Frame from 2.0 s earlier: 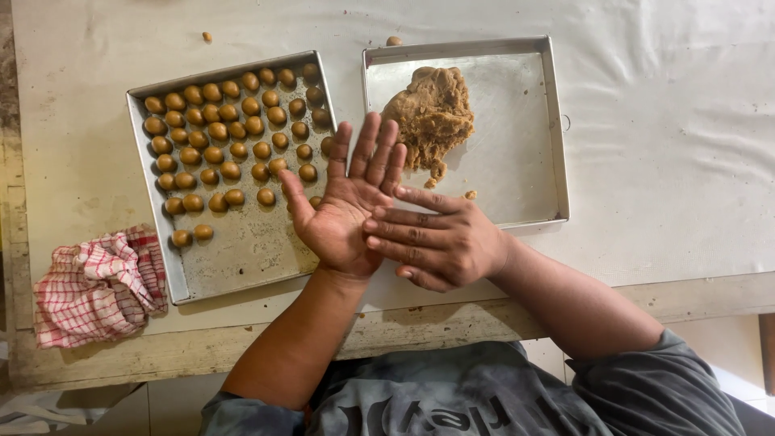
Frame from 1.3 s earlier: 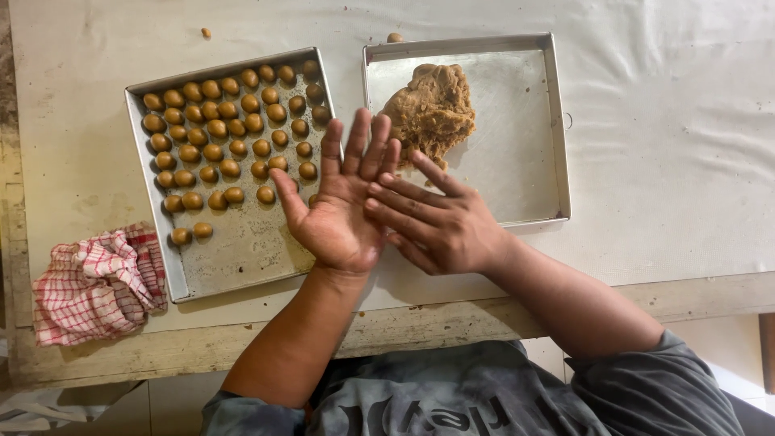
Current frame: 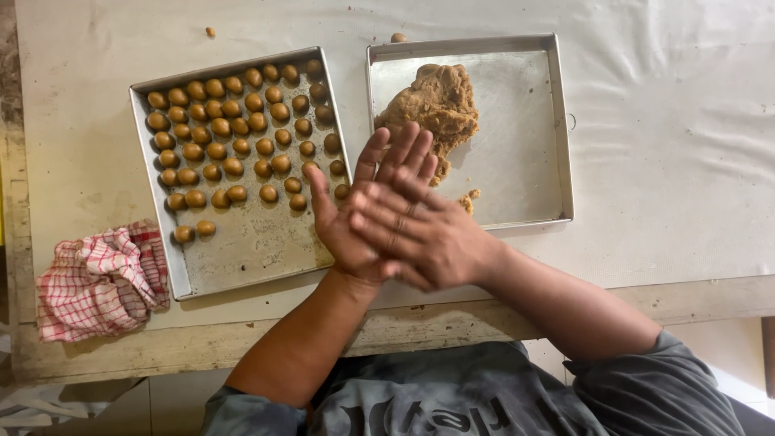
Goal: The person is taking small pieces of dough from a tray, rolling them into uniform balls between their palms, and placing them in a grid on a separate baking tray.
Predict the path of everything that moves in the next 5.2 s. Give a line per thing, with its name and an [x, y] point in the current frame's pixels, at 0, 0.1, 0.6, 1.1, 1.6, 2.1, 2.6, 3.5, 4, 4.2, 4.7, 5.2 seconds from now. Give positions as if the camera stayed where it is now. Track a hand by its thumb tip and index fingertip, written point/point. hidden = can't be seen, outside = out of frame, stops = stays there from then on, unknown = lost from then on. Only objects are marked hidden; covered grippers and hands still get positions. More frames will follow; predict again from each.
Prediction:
left hand: [306, 165]/[383, 129] [288, 166]/[359, 123] [303, 165]/[374, 133] [292, 164]/[363, 123] [300, 165]/[374, 128] [337, 177]/[409, 150] [377, 230]/[441, 158] [331, 171]/[417, 131] [340, 196]/[442, 150] [291, 163]/[387, 113] [317, 165]/[415, 131] [332, 178]/[427, 139]
right hand: [384, 273]/[353, 223] [394, 245]/[369, 207] [387, 267]/[360, 227] [406, 249]/[382, 216] [391, 298]/[361, 268] [377, 251]/[351, 200] [340, 271]/[307, 192] [350, 328]/[296, 230] [339, 359]/[267, 266] [356, 339]/[292, 267] [334, 335]/[284, 269] [323, 332]/[267, 246]

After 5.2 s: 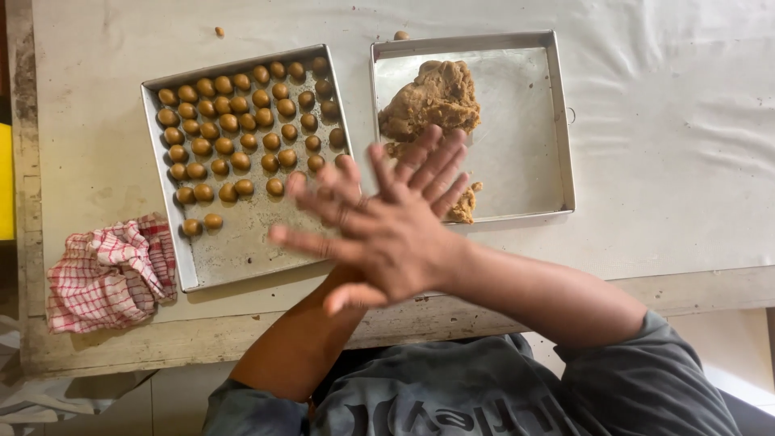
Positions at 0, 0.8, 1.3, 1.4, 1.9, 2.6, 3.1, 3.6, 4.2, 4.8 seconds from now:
small round dough ball: hidden hidden [364, 189] [365, 188] [368, 182] [374, 174] [367, 187] [361, 199] [372, 167] [374, 179]
left hand: [338, 167]/[429, 129] [292, 139]/[336, 98] [264, 150]/[328, 95] [297, 145]/[368, 102] [295, 148]/[377, 101] [284, 155]/[356, 99] [296, 149]/[368, 103] [294, 150]/[369, 104] [298, 150]/[368, 106] [307, 143]/[382, 106]
right hand: [330, 317]/[275, 231] [383, 263]/[352, 209] [393, 254]/[370, 205] [392, 237]/[376, 177] [383, 270]/[358, 218] [388, 227]/[378, 160] [380, 239]/[368, 178] [381, 281]/[346, 241] [393, 213]/[375, 166] [393, 228]/[376, 196]

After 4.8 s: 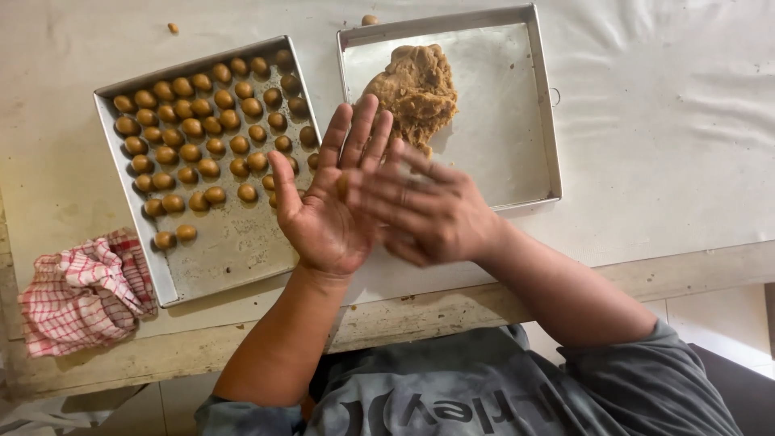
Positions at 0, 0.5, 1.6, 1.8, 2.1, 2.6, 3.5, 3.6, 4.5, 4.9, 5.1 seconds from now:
small round dough ball: [345, 185] [345, 199] [248, 187] [244, 200] [245, 204] [175, 245] [287, 168] stops
metal baking tray of dough balls: [218, 171] [218, 171] [218, 171] [218, 171] [218, 171] [218, 171] [218, 171] [218, 171] [247, 157] [301, 119] [306, 119]
metal tray holding bulk dough: [449, 114] [449, 114] [449, 114] [449, 114] [449, 114] [449, 114] [449, 114] [449, 114] [456, 111] [517, 82] [515, 85]
left hand: [270, 153]/[346, 107] [282, 152]/[363, 111] [273, 192]/[266, 181] [262, 214]/[247, 175] [261, 214]/[246, 197] [192, 252]/[174, 247] [173, 217]/[152, 216] [162, 221]/[134, 205] [160, 195]/[155, 188] [224, 156]/[221, 155] [228, 143]/[202, 128]
right hand: [371, 234]/[348, 204] [373, 263]/[341, 244] [436, 142]/[408, 143] [440, 141]/[412, 136] [436, 136]/[412, 134] [435, 138]/[412, 134] [430, 131]/[409, 125] [447, 118]/[422, 113] [549, 91]/[552, 79] [603, 62]/[611, 50] [605, 61]/[612, 40]

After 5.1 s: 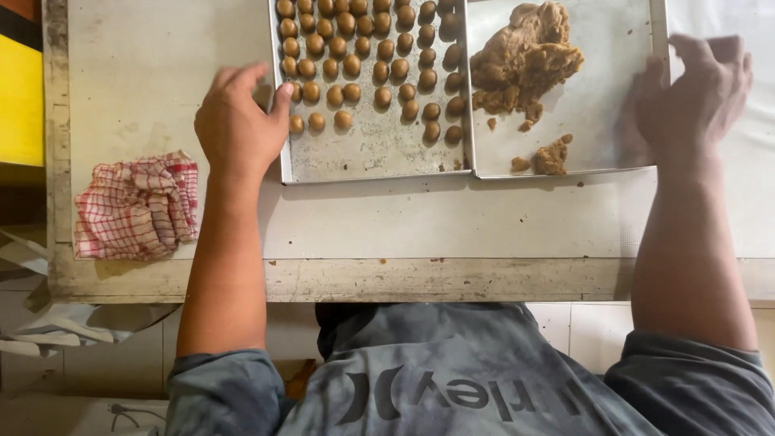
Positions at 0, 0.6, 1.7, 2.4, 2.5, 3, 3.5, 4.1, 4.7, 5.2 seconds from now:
small round dough ball: hidden hidden hidden [594, 36] [578, 44] [544, 59] [569, 38] [531, 68] [497, 95] hidden
left hand: [287, 86]/[264, 67] [363, 80]/[352, 43] [362, 64]/[355, 41] [453, 100]/[453, 76] [453, 101]/[452, 78] [453, 104]/[457, 83] [454, 106]/[458, 84] [444, 90]/[451, 64] [494, 103]/[490, 92] [403, 59]/[472, 37]
right hand: [661, 60]/[672, 40] [550, 49]/[544, 33] [651, 24]/[640, 23] [603, 38]/[602, 24] [592, 53]/[581, 32] [548, 51]/[547, 51] [576, 34]/[569, 34] [455, 97]/[448, 71] [514, 98]/[503, 90] [447, 147]/[419, 121]

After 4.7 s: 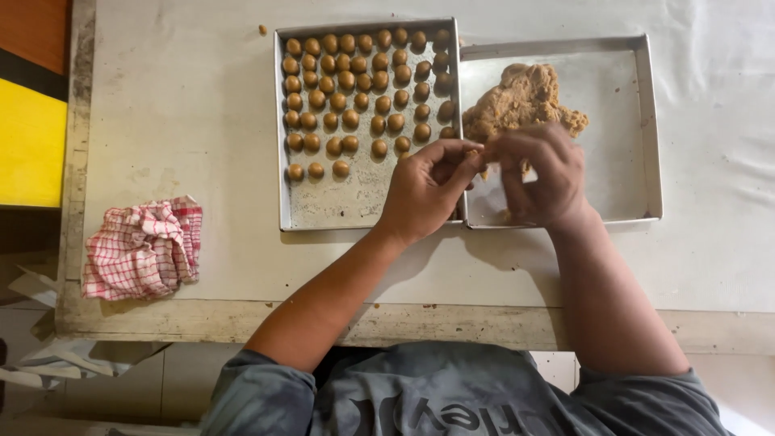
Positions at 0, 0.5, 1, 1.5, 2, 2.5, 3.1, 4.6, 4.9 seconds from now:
left hand: [481, 162]/[478, 150] [394, 122]/[461, 99] [416, 181]/[506, 156] [374, 298]/[463, 214] [366, 343]/[389, 270] [340, 232]/[415, 171] [312, 199]/[402, 147] [381, 179]/[408, 176] [292, 146]/[366, 103]
right hand: [501, 156]/[491, 149] [434, 208]/[408, 182] [371, 287]/[327, 219] [354, 346]/[314, 273] [354, 361]/[310, 309] [346, 393]/[290, 335] [359, 307]/[327, 236] [389, 235]/[380, 155] [379, 280]/[356, 228]

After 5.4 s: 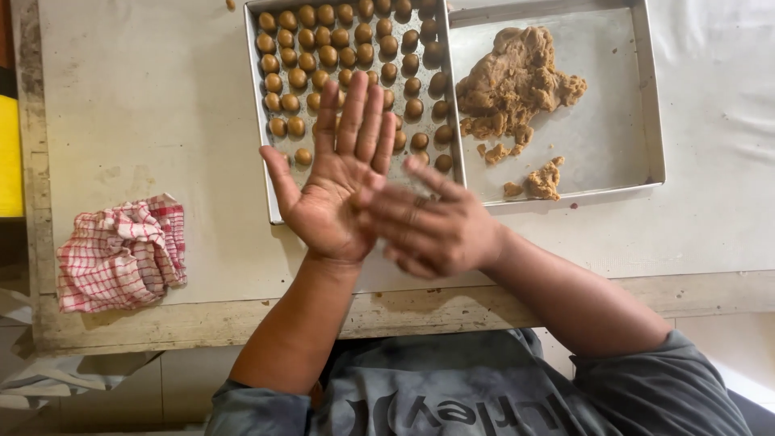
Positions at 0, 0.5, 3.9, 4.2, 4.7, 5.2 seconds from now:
small round dough ball: [357, 202] hidden hidden hidden [293, 213] [293, 213]
small ragged dough chunk: [545, 179] [545, 179] [544, 184] [554, 169] [551, 145] [552, 149]
left hand: [262, 145]/[330, 81] [277, 146]/[354, 91] [340, 140]/[327, 127] [373, 196]/[369, 182] [450, 292]/[453, 294] [482, 315]/[490, 315]
right hand: [383, 252]/[355, 226] [369, 278]/[343, 231] [557, 185]/[541, 169] [567, 176]/[567, 155] [554, 149]/[560, 141] [565, 145]/[569, 157]

